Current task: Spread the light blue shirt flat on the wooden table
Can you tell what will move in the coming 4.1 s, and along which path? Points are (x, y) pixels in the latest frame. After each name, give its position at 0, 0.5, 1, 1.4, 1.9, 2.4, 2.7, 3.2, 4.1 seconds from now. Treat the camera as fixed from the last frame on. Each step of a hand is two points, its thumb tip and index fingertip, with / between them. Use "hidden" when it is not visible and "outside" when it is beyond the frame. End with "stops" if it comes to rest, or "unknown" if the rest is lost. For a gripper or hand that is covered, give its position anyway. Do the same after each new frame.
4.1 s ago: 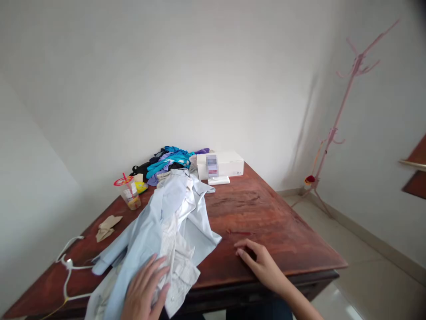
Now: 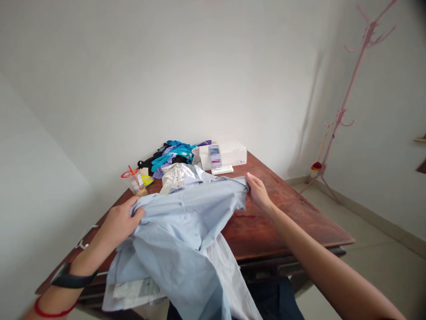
light blue shirt: (183, 227) (227, 232) (249, 252) (237, 242) (228, 238) (229, 246) (224, 243) (230, 240) (228, 240)
left hand: (143, 207)/(144, 202) (159, 206)/(156, 195) (170, 225)/(173, 216) (175, 213)/(189, 206) (176, 211)/(182, 214) (186, 260)/(194, 261) (166, 237)/(176, 240) unknown
right hand: (245, 173)/(246, 184) (350, 129)/(338, 142) (363, 177)/(329, 165) (294, 171)/(280, 160) (270, 188)/(266, 185) (294, 222)/(278, 202) (311, 203)/(300, 199) (318, 176)/(313, 175) (247, 200)/(250, 201)

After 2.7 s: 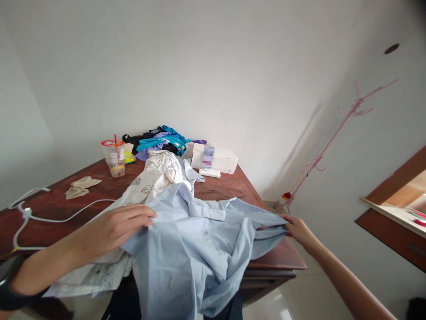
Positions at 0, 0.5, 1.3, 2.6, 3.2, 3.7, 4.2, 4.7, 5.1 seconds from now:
light blue shirt: (196, 244) (199, 243) (199, 242) (206, 234) (207, 240) (205, 237) (207, 244) stops
right hand: (282, 226)/(273, 220) (296, 204)/(291, 202) (228, 208)/(229, 210) (220, 195)/(222, 186) (220, 195)/(221, 189) (252, 221)/(248, 217) (257, 240)/(255, 240) (285, 237)/(284, 235) (299, 249)/(297, 242)

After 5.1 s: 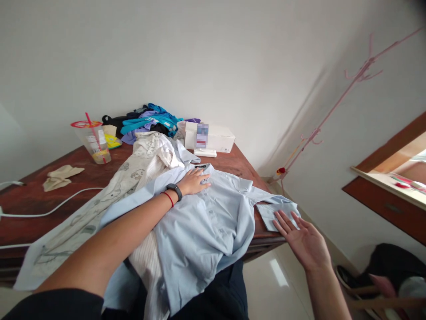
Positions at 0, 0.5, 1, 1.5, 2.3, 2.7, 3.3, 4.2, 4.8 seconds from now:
light blue shirt: (206, 224) (206, 224) (201, 224) (206, 217) (203, 216) (204, 219) (197, 223) (199, 226) (201, 228)
left hand: (210, 185)/(210, 176) (210, 184)/(210, 175) (209, 183)/(210, 175) (209, 183)/(209, 175) (208, 183)/(210, 175) (208, 182)/(209, 175) (203, 176)/(210, 171) (195, 174)/(202, 169) (214, 188)/(222, 190)
right hand: (296, 219)/(294, 213) (290, 215)/(287, 206) (285, 192)/(286, 191) (271, 191)/(266, 190) (268, 189)/(267, 186) (273, 180)/(272, 182) (216, 209)/(205, 209) (220, 202)/(214, 198) (220, 201)/(214, 198)

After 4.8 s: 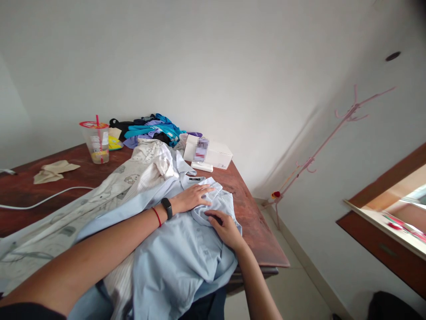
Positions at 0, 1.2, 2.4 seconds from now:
left hand: (205, 202)/(213, 206) (166, 216)/(169, 214) (170, 187)/(171, 178)

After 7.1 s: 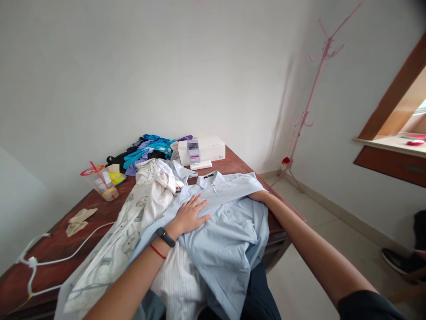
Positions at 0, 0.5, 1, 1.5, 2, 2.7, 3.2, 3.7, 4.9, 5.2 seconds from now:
light blue shirt: (223, 229) (223, 228) (223, 227) (223, 231) (229, 235) (231, 234) (226, 232) (227, 225) stops
right hand: (242, 180)/(243, 176) (243, 179)/(246, 176) (251, 212)/(245, 203) (258, 249)/(257, 229) (296, 225)/(290, 222) (289, 229)/(290, 222) (288, 198)/(286, 195) (236, 176)/(235, 177) stops

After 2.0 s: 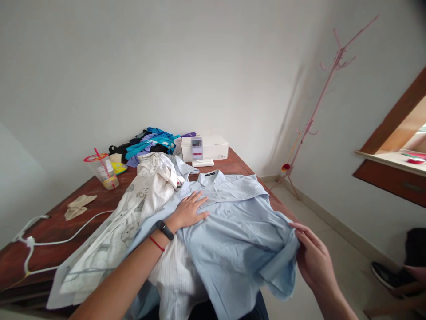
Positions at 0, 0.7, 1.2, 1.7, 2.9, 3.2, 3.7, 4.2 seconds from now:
light blue shirt: (228, 233) (229, 232) (224, 230) (225, 224) stops
left hand: (209, 214)/(208, 198) (210, 219)/(208, 197) (207, 196)/(209, 189) (196, 188)/(196, 188) (193, 187)/(191, 189) (191, 187)/(190, 187) (190, 191)/(187, 188) (208, 198)/(209, 186)
right hand: (295, 229)/(289, 226) (287, 232)/(288, 225) (289, 202)/(286, 199) (238, 176)/(236, 177) stops

